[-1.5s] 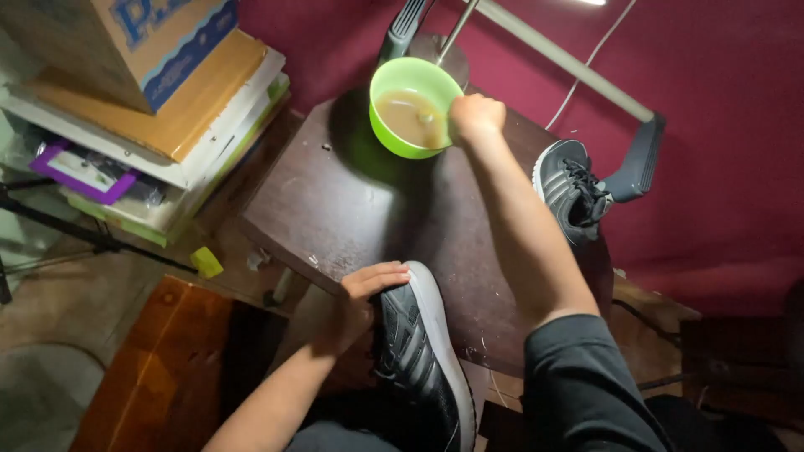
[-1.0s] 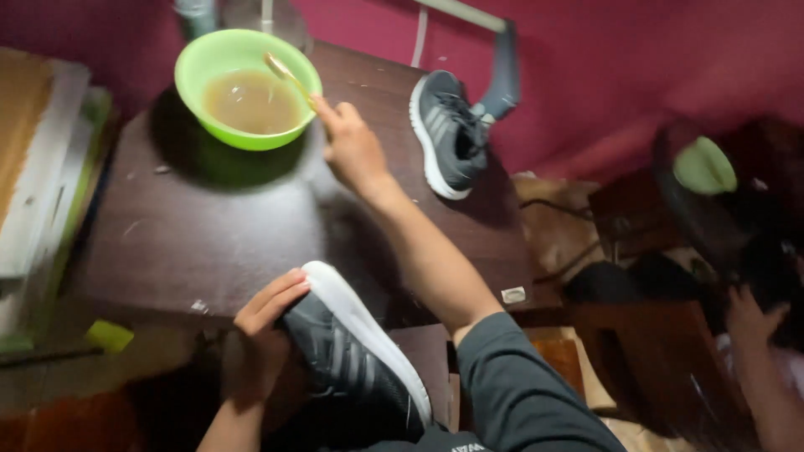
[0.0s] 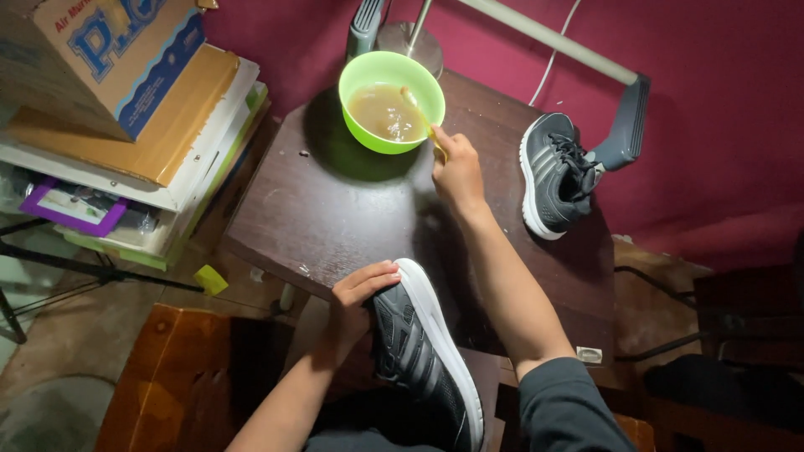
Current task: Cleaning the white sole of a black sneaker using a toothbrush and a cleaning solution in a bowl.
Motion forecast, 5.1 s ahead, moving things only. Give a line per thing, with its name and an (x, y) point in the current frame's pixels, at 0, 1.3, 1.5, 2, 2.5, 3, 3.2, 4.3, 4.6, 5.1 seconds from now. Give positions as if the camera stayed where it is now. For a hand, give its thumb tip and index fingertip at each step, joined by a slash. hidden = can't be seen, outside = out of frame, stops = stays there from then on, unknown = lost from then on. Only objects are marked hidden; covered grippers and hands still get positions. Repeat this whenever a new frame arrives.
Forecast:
black sneaker with white sole: (425, 352) (425, 352) (424, 351) (432, 342) (452, 319) (450, 309) (447, 305) (437, 315) (442, 316) (434, 321)
yellow toothbrush with orange tip: (422, 116) (436, 119) (436, 108) (501, 228) (524, 336) (457, 292) (472, 317) (440, 310) (469, 323) (428, 303)
left hand: (396, 286)/(402, 279) (397, 287)/(401, 278) (393, 285)/(399, 277) (391, 281)/(411, 279) (429, 292)/(446, 291) (428, 294)/(444, 291) (424, 294)/(439, 290) (417, 307)/(433, 303) (406, 307)/(427, 300) (415, 323)/(425, 304)
right hand: (438, 151)/(432, 128) (443, 144)/(445, 121) (442, 140)/(451, 106) (495, 257)/(508, 220) (522, 353)/(534, 305) (473, 338)/(456, 286) (496, 359)/(470, 306) (455, 339)/(438, 300) (488, 363)/(469, 327) (440, 339)/(427, 300)

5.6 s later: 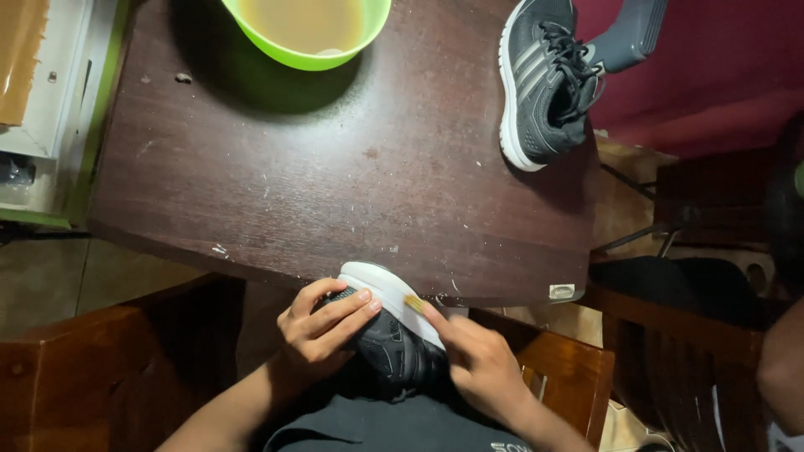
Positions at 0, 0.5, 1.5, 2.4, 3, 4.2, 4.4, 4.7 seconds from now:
black sneaker with white sole: (398, 333) (397, 335) (396, 345) (424, 350) (376, 360) (363, 351) stops
yellow toothbrush with orange tip: (430, 314) (448, 334) (390, 293) (458, 229) (467, 376) (450, 265) (443, 280) (445, 258)
left hand: (359, 327)/(376, 305) (356, 339)/(372, 305) (363, 324)/(380, 311) (388, 301)/(395, 301) (414, 317)/(408, 318) (398, 291)/(393, 281) stops
right hand: (458, 365)/(424, 307) (478, 374)/(446, 329) (407, 335)/(387, 287) (500, 301)/(458, 222) (489, 385)/(461, 378) (486, 306)/(447, 258) (482, 311)/(439, 277) (482, 289)/(440, 254)

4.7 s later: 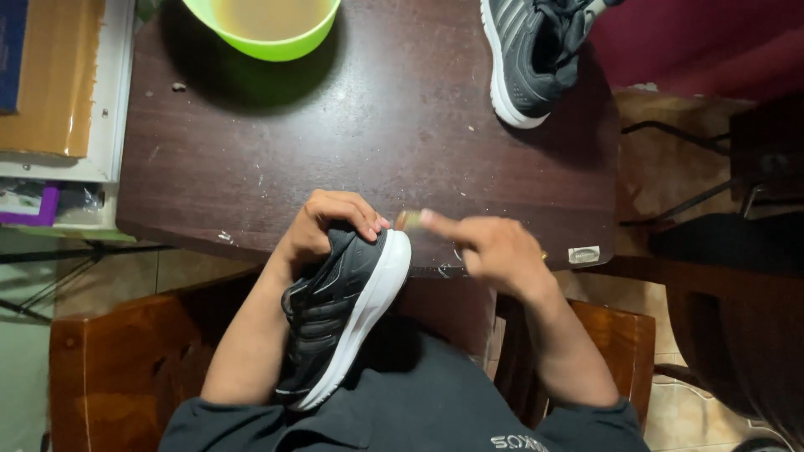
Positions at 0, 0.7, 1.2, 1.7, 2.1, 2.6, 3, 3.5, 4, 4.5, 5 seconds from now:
black sneaker with white sole: (343, 316) (340, 320) (341, 329) (343, 327) (343, 323) (345, 320) (339, 320) (340, 332) (351, 313) (330, 357) (356, 327)
yellow toothbrush with orange tip: (428, 222) (434, 225) (443, 235) (391, 342) (410, 290) (399, 308) (397, 316) (426, 244) (431, 258) (461, 251) (451, 359)
left hand: (376, 252)/(372, 242) (375, 253)/(372, 244) (380, 246)/(376, 229) (376, 241)/(370, 228) (377, 229)/(373, 220) (380, 232)/(378, 217) (380, 237)/(379, 220) (367, 270)/(377, 250) (375, 259)/(373, 248) (292, 325)/(333, 300) (342, 384)/(366, 375)
right hand: (472, 250)/(422, 218) (475, 252)/(427, 221) (465, 277)/(440, 236) (422, 366)/(373, 339) (443, 326)/(401, 280) (400, 349)/(381, 299) (460, 285)/(423, 229) (465, 277)/(423, 236) (466, 291)/(428, 251) (477, 279)/(467, 239) (467, 364)/(422, 363)

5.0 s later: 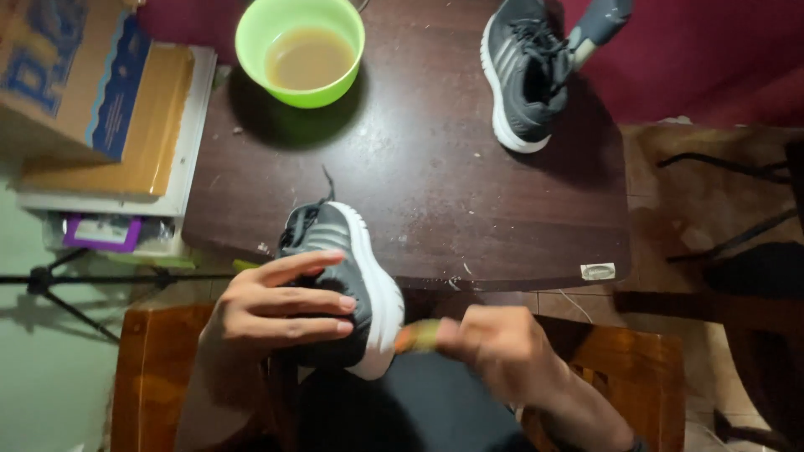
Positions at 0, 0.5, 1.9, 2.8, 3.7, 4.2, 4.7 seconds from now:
black sneaker with white sole: (342, 286) (317, 286) (261, 318) (242, 335) (229, 339) stops
yellow toothbrush with orange tip: (433, 335) (406, 308) (341, 335) (326, 273) (334, 234) (341, 238) (335, 249)
left hand: (327, 328)/(350, 329) (311, 329)/(329, 326) (169, 400)/(210, 403) (133, 411)/(137, 418) (111, 403)/(109, 420) (108, 410)/(107, 427) (114, 410)/(114, 423)
right hand: (448, 339)/(409, 338) (412, 328)/(402, 302) (383, 338)/(336, 331) (373, 278)/(322, 269) (375, 258)/(330, 230) (377, 272)/(338, 230) (381, 291)/(332, 242)

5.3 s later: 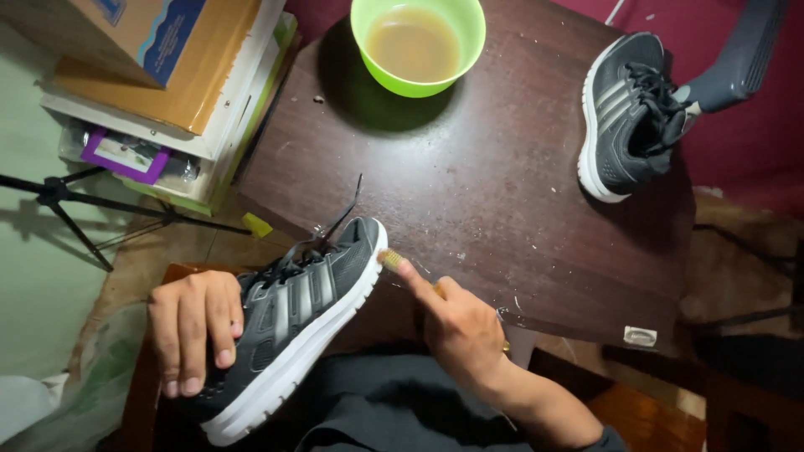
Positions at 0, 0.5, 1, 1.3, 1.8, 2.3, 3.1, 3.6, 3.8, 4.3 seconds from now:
black sneaker with white sole: (291, 326) (326, 332) (341, 333) (342, 330) (341, 335) (338, 345) (326, 335) (316, 332) (334, 334) (407, 258)
yellow toothbrush with orange tip: (404, 269) (380, 357) (420, 295) (454, 245) (422, 277) (428, 261) (431, 235) (428, 247) (452, 230) (555, 246)
left hand: (164, 391)/(174, 397) (214, 381)/(242, 405) (255, 404)/(264, 403) (233, 400)/(260, 403) (231, 398)/(252, 415) (233, 434)/(251, 432) (206, 399)/(228, 415) (205, 374)/(210, 412) (221, 410)/(242, 411) (475, 350)/(449, 357)
right hand: (436, 310)/(403, 266) (414, 372)/(379, 348) (440, 328)/(422, 292) (472, 284)/(458, 239) (449, 296)/(425, 271) (453, 282)/(429, 257) (458, 296)/(430, 228) (460, 305)/(426, 244) (469, 291)/(449, 218) (551, 274)/(562, 234)

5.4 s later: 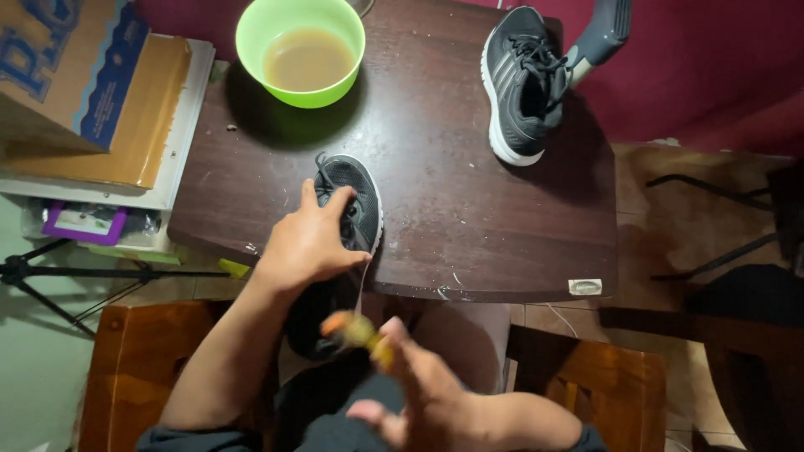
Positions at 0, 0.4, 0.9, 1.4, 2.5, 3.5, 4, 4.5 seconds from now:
black sneaker with white sole: (335, 257) (335, 277) (300, 270) (283, 272) (296, 272) (320, 284) (346, 276) (338, 281)
yellow toothbrush with orange tip: (371, 342) (467, 251) (386, 265) (331, 189) (374, 231) (395, 223) (358, 242) (428, 214)
left hand: (369, 261)/(351, 198) (348, 306)/(330, 257) (316, 290)/(287, 209) (296, 281)/(296, 199) (309, 291)/(319, 206) (331, 307)/(340, 226) (354, 304)/(344, 248) (335, 305)/(356, 252)
right hand: (359, 415)/(397, 336) (441, 294)/(493, 233) (407, 289)/(387, 257) (365, 201)/(330, 183) (402, 243)/(366, 221) (429, 263)/(396, 214) (387, 284)/(357, 232) (445, 252)/(433, 205)

